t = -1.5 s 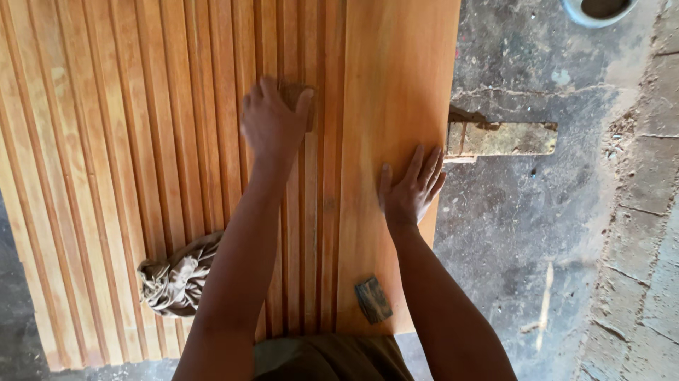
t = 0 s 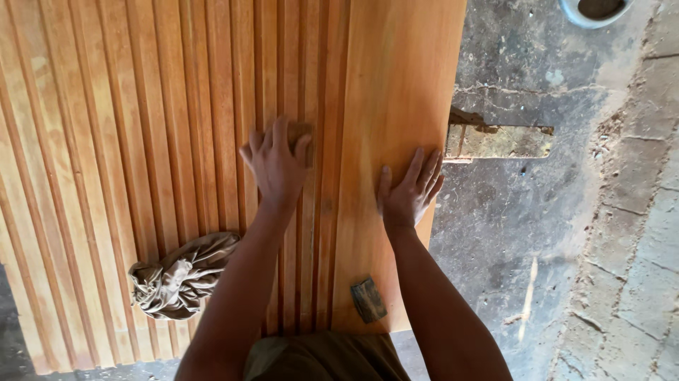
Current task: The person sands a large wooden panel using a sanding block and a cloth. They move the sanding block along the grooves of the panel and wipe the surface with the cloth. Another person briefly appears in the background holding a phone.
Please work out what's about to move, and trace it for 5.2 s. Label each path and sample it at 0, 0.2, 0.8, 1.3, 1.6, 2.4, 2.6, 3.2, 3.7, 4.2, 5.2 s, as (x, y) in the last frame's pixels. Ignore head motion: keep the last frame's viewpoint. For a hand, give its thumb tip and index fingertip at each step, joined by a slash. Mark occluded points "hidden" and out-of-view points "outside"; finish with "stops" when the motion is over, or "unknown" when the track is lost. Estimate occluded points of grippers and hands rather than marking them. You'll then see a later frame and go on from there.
brown sanding block: (296, 144) (301, 88) (299, 129) (298, 159) (298, 133) (303, 134) (305, 106) (302, 146) (298, 122) (304, 79) (301, 67)
left hand: (310, 118)/(289, 101) (311, 88)/(290, 70) (312, 110)/(288, 90) (307, 128)/(282, 114) (307, 117)/(285, 99) (313, 114)/(292, 96) (313, 108)/(290, 88) (310, 118)/(292, 105) (309, 107)/(290, 92) (309, 77)/(285, 53) (311, 43)/(284, 15)

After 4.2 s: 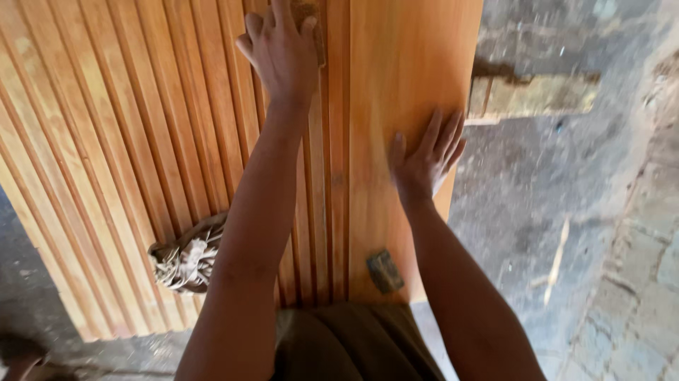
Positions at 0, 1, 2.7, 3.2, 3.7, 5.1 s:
brown sanding block: (306, 35) (300, 20) outside outside (296, 2) hidden
left hand: (311, 32)/(281, 5) outside outside unknown

